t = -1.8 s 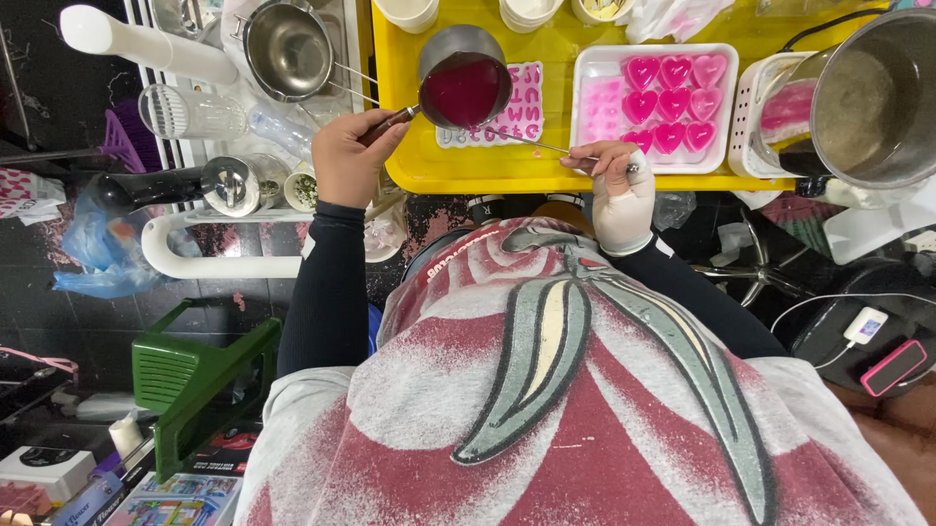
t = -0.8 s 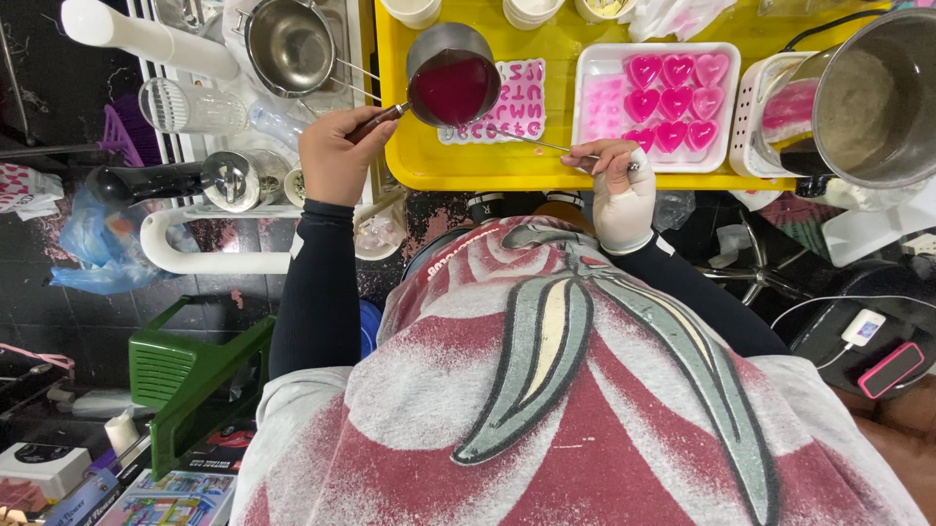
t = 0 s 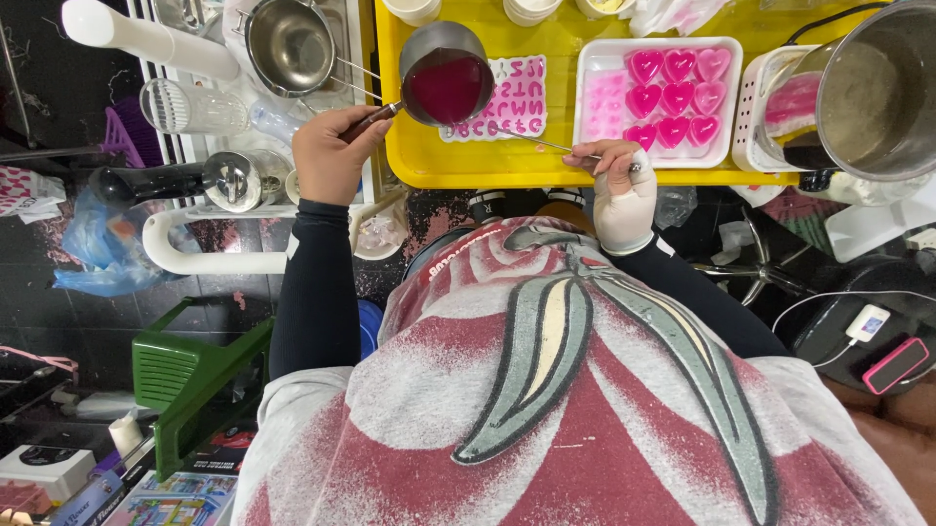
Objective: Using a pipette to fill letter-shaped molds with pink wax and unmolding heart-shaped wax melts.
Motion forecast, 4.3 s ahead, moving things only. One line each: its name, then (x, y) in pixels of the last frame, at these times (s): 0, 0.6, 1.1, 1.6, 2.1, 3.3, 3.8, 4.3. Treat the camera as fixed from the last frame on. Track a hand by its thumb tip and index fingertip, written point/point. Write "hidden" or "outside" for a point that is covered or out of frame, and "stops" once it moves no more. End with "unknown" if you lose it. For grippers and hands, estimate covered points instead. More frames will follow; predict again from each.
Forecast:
small steel saucepan of pink wax: (446, 75) (445, 74) (446, 65) (431, 56) (414, 71) (415, 73) (426, 74) (428, 71)
thin metal stirring rod: (550, 145) (550, 145) (556, 143) (536, 139) (535, 122) (546, 112) (568, 103) (570, 98)
left hand: (383, 125)/(375, 107) (382, 124)/(374, 107) (385, 115)/(379, 106) (370, 122)/(371, 118) (357, 140)/(359, 134) (360, 139)/(361, 134) (368, 141)/(368, 133) (369, 137)/(370, 131)
right hand: (624, 158)/(603, 166) (625, 160)/(603, 166) (627, 160)/(604, 165) (586, 138)/(570, 147) (588, 112)/(572, 125) (605, 96)/(586, 112) (632, 93)/(608, 109) (638, 90)/(613, 107)

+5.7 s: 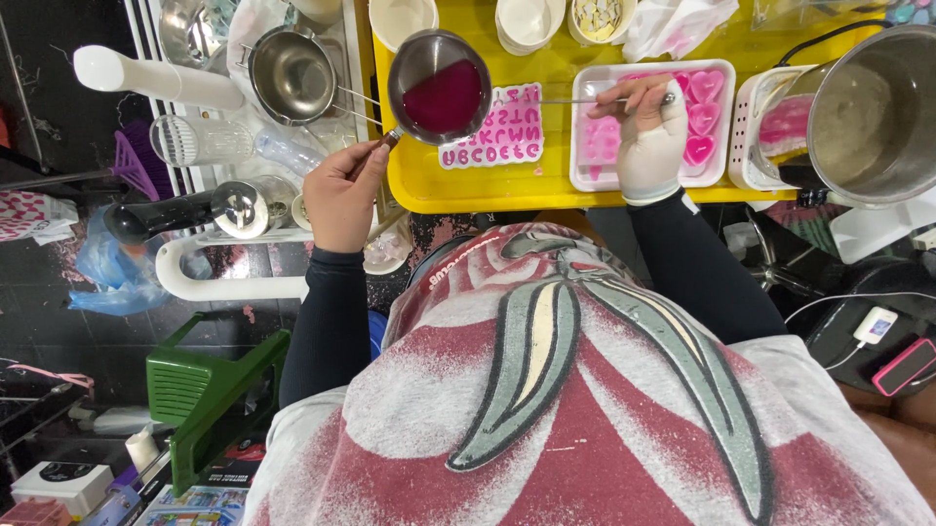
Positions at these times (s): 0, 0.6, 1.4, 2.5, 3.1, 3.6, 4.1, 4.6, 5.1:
small steel saucepan of pink wax: (439, 86) (433, 88) (436, 90) (440, 90) (428, 89) (428, 93) stops
thin metal stirring rod: (585, 101) (568, 89) (567, 98) (551, 170) (501, 165) (507, 169) stops
left hand: (380, 152)/(380, 143) (377, 155)/(377, 146) (380, 155)/(377, 147) (381, 155)/(380, 146) (372, 158)/(368, 147) (372, 161)/(369, 153) stops
right hand: (661, 90)/(634, 104) (627, 77)/(613, 83) (617, 90)/(606, 87) (549, 219)/(544, 202) (509, 223)/(469, 212) (515, 221)/(473, 210) (520, 215)/(479, 205) (515, 229)/(476, 218) (516, 224)/(477, 215)

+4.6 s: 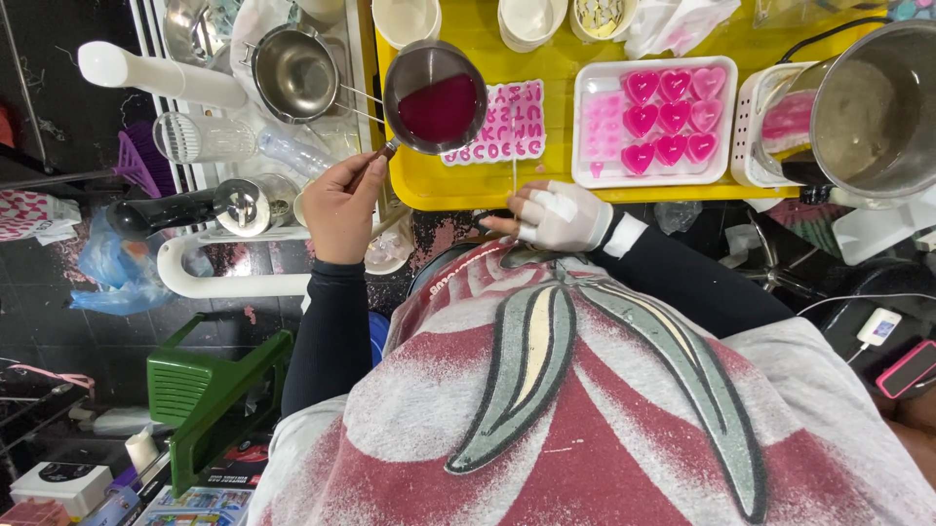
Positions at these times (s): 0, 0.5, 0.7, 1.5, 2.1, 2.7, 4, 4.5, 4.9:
thin metal stirring rod: (515, 169) (513, 168) (511, 168) (560, 174) (559, 180) (570, 193) (554, 187) (556, 190) (559, 177)
right hand: (520, 229)/(481, 218) (521, 224)/(482, 215) (519, 220)/(479, 213) (559, 221)/(550, 202) (562, 230)/(550, 210) (579, 229)/(569, 216) (568, 236)/(553, 217) (568, 240)/(551, 222) (570, 227)/(557, 214)

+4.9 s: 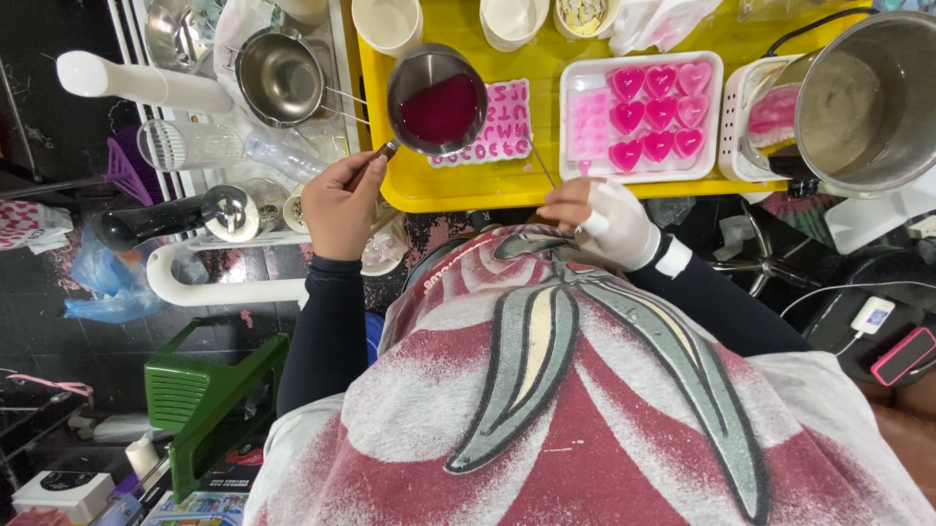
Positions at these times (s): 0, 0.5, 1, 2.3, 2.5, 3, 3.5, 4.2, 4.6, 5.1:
small steel saucepan of pink wax: (436, 99) (434, 99) (420, 101) (388, 90) (376, 95) (387, 97) (405, 100) stops
thin metal stirring rod: (547, 172) (548, 168) (574, 139) (577, 109) (580, 105) (569, 106) (548, 120) stops
left hand: (378, 162)/(377, 156) (378, 163)/(377, 155) (367, 169)/(364, 159) (402, 184)/(400, 157) (401, 184)/(399, 157) (395, 184)/(405, 170) (401, 189)/(407, 171) stops
right hand: (560, 223)/(546, 210) (563, 212)/(549, 203) (635, 146)/(619, 138) (647, 91)/(626, 94) (652, 85)/(631, 89) (638, 96)/(620, 100) (614, 116)/(599, 119) (603, 121)/(588, 126) stops

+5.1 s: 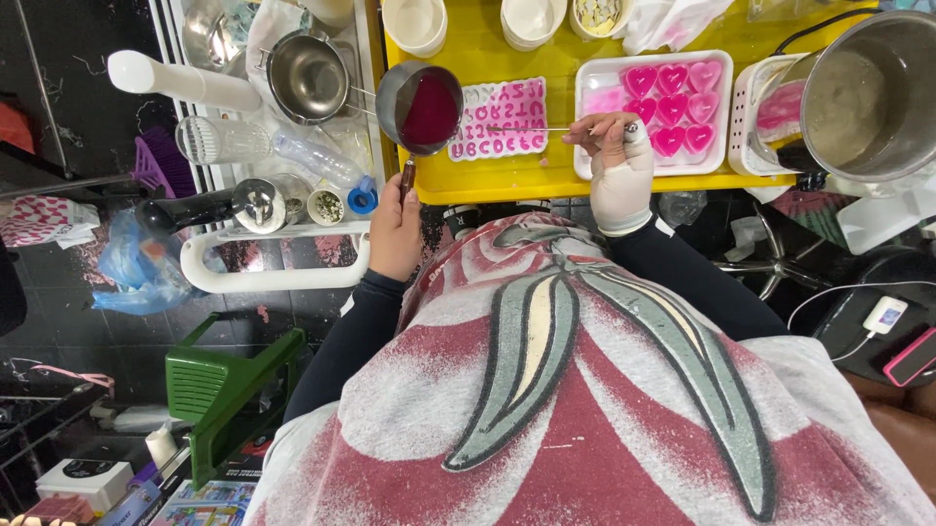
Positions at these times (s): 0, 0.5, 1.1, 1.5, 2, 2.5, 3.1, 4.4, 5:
small steel saucepan of pink wax: (418, 107) (421, 105) (418, 103) (420, 98) (403, 102) (412, 95) (417, 95) (396, 107) (396, 107)
thin metal stirring rod: (551, 130) (553, 129) (554, 128) (553, 127) (550, 127) (551, 127) (552, 126) (521, 102) (531, 80)
right hand: (617, 127)/(599, 132) (617, 127)/(599, 132) (622, 124)/(603, 130) (621, 122)/(602, 130) (618, 120)/(600, 128) (614, 120)/(596, 129) (614, 120)/(597, 128) (580, 92)/(564, 100) (596, 68)/(579, 79)

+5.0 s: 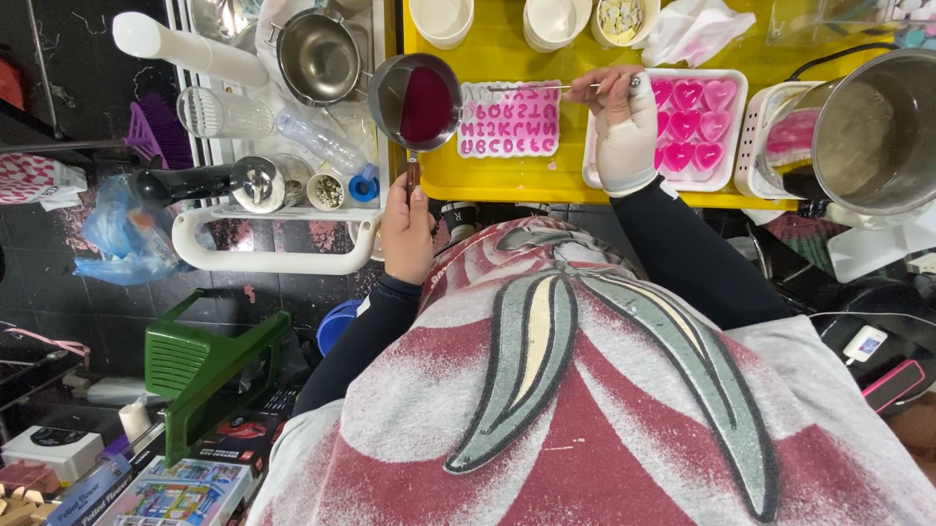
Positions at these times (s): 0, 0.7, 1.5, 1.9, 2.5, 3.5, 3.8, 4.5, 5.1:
thin metal stirring rod: (556, 88) (547, 114) (539, 120) (540, 120) (541, 122) (540, 108) (546, 99) (539, 102) (537, 107)
left hand: (420, 192)/(420, 173) (433, 193)/(429, 175) (428, 187)/(423, 168) (429, 188)/(423, 168) (430, 186)/(423, 167) (417, 193)/(421, 175) (422, 191)/(424, 173) (445, 187)/(440, 166) (448, 183)/(438, 161)
right hand: (623, 83)/(604, 91) (607, 110)/(592, 117) (600, 118)/(584, 125) (600, 119)/(585, 126) (600, 119)/(584, 128) (589, 94)/(572, 106) (605, 86)/(587, 97) (611, 98)/(595, 106) (607, 105)/(589, 112)

